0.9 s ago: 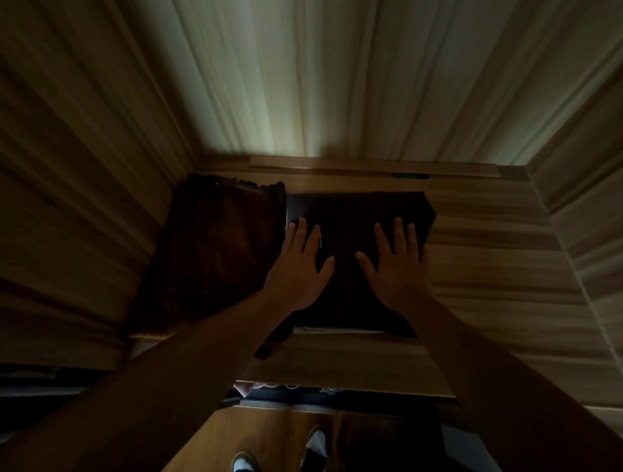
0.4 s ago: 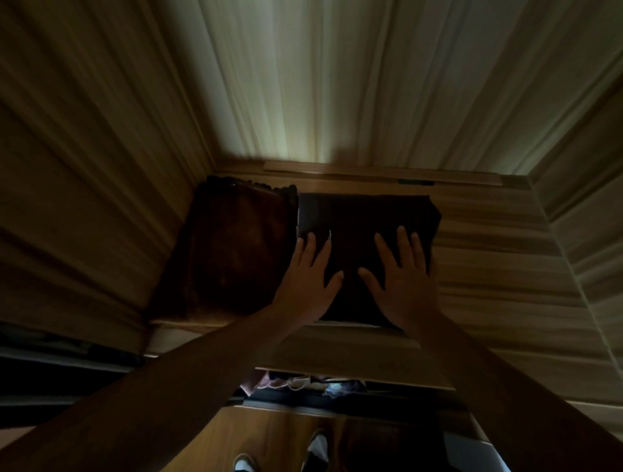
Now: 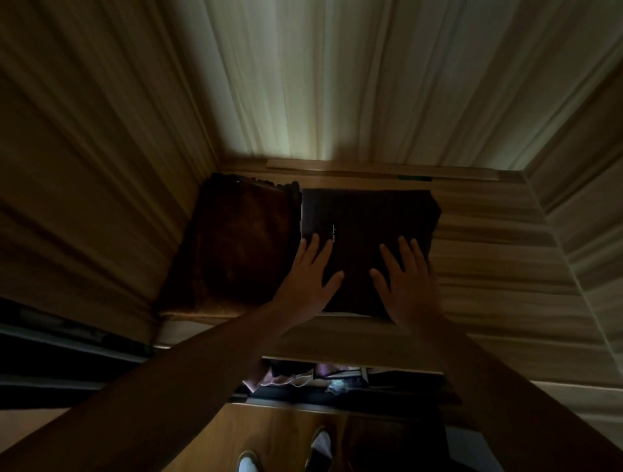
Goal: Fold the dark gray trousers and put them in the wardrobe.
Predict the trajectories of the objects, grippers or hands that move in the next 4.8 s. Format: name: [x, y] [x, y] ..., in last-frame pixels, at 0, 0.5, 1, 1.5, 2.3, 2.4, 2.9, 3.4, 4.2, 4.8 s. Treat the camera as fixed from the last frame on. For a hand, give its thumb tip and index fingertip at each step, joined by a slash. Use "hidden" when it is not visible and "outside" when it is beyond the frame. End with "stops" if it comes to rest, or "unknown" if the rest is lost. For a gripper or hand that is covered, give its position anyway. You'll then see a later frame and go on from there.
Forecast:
sliding wardrobe door with brown and white panels: hidden outside outside outside outside outside outside outside [150, 273] [335, 272]
left hand: [341, 271]/[326, 238] [275, 367]/[281, 344] outside outside outside outside outside [18, 458]/[60, 399] outside/[341, 442] outside/[438, 455]
right hand: [375, 268]/[385, 246] [320, 352]/[322, 331] outside outside outside/[30, 387] outside/[32, 386] [17, 398]/[53, 390] [136, 429]/[175, 400] [467, 465]/outside outside/[540, 452]

